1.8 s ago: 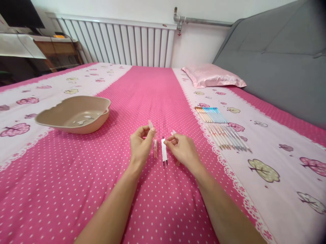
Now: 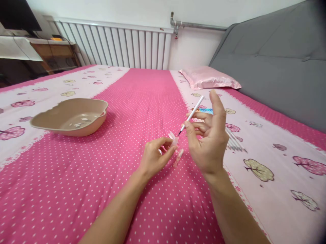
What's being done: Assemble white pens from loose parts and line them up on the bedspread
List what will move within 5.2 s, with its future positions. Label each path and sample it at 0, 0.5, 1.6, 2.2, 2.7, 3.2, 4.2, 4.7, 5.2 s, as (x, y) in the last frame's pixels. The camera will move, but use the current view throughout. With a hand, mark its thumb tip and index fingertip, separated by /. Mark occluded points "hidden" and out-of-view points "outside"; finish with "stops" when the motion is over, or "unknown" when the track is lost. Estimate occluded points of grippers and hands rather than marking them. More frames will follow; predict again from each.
translucent pink pen grip section: (174, 142) (173, 142) (172, 142) (171, 141) (169, 140) (159, 133) (153, 131) (160, 134) (173, 144)
white pen refill: (192, 115) (187, 117) (181, 122) (175, 126) (169, 131) (157, 125) (150, 124) (159, 127) (175, 136)
peach and white pen barrel: (178, 159) (178, 159) (178, 159) (178, 159) (178, 159) (178, 159) (178, 156) (183, 135) (196, 115)
left hand: (176, 146)/(176, 146) (176, 146)/(175, 146) (175, 146)/(174, 144) (174, 144)/(173, 143) (172, 143)/(172, 141) (162, 136)/(159, 129) (157, 133)/(153, 128) (163, 136)/(160, 131) (175, 147)/(175, 142)
right hand: (192, 124)/(214, 92) (190, 128)/(205, 95) (184, 128)/(190, 102) (178, 130)/(179, 108) (176, 131)/(169, 119) (184, 131)/(180, 120) (176, 156)/(181, 167) (181, 132)/(183, 143) (189, 121)/(188, 117)

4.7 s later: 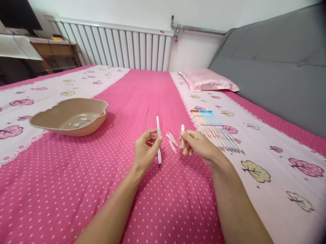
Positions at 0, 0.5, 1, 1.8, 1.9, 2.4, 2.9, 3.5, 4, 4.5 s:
translucent pink pen grip section: (159, 134) (172, 145) (174, 147) (174, 145) (174, 145) (173, 144) stops
white pen refill: (158, 127) (175, 137) (178, 138) (178, 137) (177, 137) (175, 137) hidden hidden hidden hidden
peach and white pen barrel: (182, 136) (195, 116) (191, 116) (186, 119) (185, 120) (181, 122) stops
left hand: (163, 137)/(160, 132) (175, 148)/(174, 143) (176, 151)/(176, 146) (176, 150)/(176, 145) (176, 149)/(176, 145) (177, 148)/(176, 143) (176, 148)/(176, 143) (175, 148)/(176, 142) (174, 147)/(175, 143) (175, 148)/(176, 145)
right hand: (180, 133)/(182, 144) (188, 122)/(187, 118) (185, 124)/(182, 117) (181, 126)/(177, 119) (180, 127)/(176, 120) (177, 130)/(172, 122) (176, 131)/(171, 124) (176, 132)/(171, 125) stops

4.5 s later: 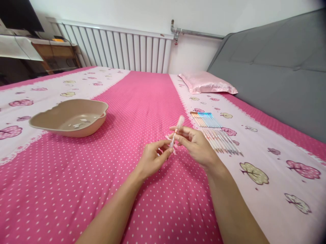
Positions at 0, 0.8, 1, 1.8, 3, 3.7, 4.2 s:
right hand: (174, 135)/(169, 129) (173, 136)/(170, 131) (174, 136)/(169, 130) (172, 136)/(172, 134) (175, 135)/(173, 122) (173, 137)/(174, 127) (172, 137)/(173, 126)

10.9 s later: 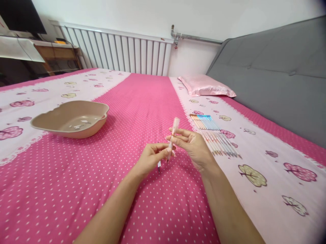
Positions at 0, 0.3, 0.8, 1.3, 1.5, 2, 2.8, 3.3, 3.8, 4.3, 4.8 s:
translucent pink pen grip section: (170, 150) (168, 150) (167, 150) (166, 150) (164, 149) (159, 138) (178, 132) (232, 135) (240, 148) (239, 146) (237, 146)
peach and white pen barrel: (175, 127) (172, 129) (170, 130) (168, 130) (160, 126) (148, 122) (170, 116) (225, 120) (232, 137) (230, 135) (229, 135)
left hand: (174, 150)/(173, 158) (174, 151)/(172, 154) (175, 154)/(167, 155) (174, 153)/(165, 152) (170, 146)/(168, 145) (163, 139)/(163, 137) (155, 133)/(153, 135) (152, 133)/(152, 135) stops
right hand: (171, 138)/(170, 130) (168, 140)/(168, 131) (165, 143)/(166, 134) (164, 141)/(165, 131) (163, 141)/(164, 129) (159, 147)/(164, 139) (178, 135)/(179, 133) (231, 141)/(233, 139) (244, 151)/(246, 148) (241, 151)/(243, 148) (240, 150)/(241, 149)

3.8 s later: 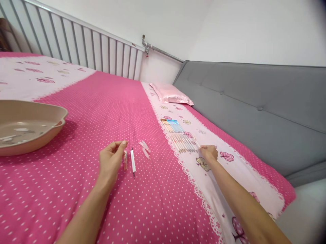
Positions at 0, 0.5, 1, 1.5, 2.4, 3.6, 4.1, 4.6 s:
translucent pink pen grip section: (145, 145) (145, 145) (145, 145) (145, 145) (145, 145) (145, 146) (129, 141) (121, 142)
right hand: (200, 149)/(202, 147) (199, 150)/(199, 147) (198, 149)/(198, 148) (198, 140)/(200, 138) (151, 144)/(149, 139) (148, 150)/(147, 149) (131, 148)/(132, 144) (133, 157)/(136, 156)

